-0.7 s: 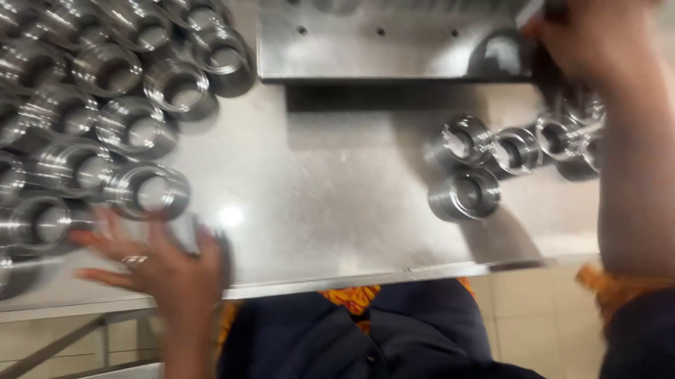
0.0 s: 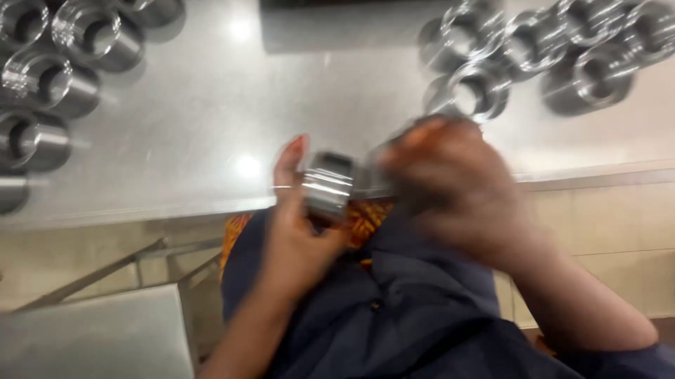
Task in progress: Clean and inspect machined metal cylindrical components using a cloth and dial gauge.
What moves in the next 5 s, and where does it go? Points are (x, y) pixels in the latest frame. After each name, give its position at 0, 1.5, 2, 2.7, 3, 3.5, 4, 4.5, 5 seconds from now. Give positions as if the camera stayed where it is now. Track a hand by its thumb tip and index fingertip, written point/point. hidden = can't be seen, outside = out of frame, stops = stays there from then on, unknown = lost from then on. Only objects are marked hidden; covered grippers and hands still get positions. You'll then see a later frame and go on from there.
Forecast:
machined steel ring: (329, 186) (301, 193) (294, 197) (320, 148) outside outside outside outside outside
dark gray cloth: (406, 179) (341, 243) (343, 213) (351, 174) outside outside outside outside outside
left hand: (352, 225)/(299, 144) (254, 213)/(313, 157) (236, 178)/(276, 149) (253, 98)/(294, 65) outside outside outside outside outside
right hand: (425, 192)/(439, 163) (340, 257)/(356, 245) (340, 220)/(360, 179) (376, 186)/(356, 166) outside outside outside outside outside

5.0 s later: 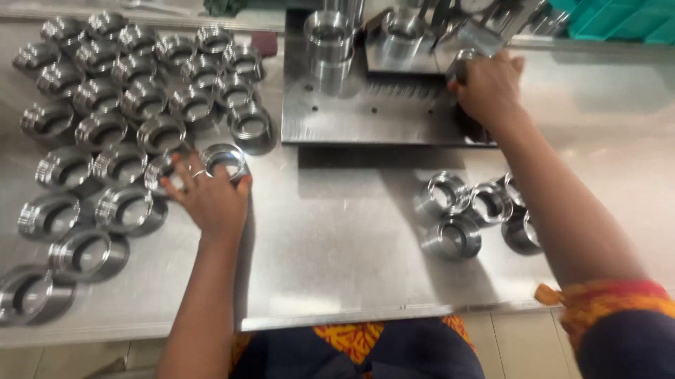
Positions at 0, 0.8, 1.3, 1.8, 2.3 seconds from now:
machined steel ring: (464, 67) (423, 183) stops
machined steel ring: (224, 165) (397, 313) (381, 310) (366, 308) (347, 333)
dark gray cloth: (471, 118) (391, 254) (426, 357) (420, 305) (395, 331)
left hand: (246, 181)/(225, 176) (397, 330)/(405, 305) (409, 332)/(399, 277) (359, 305)/(361, 257) (312, 303)/(339, 290)
right hand: (449, 88)/(467, 79) (372, 283)/(373, 268) (394, 293)/(393, 269) (401, 331)/(415, 309) (393, 365)/(389, 329)

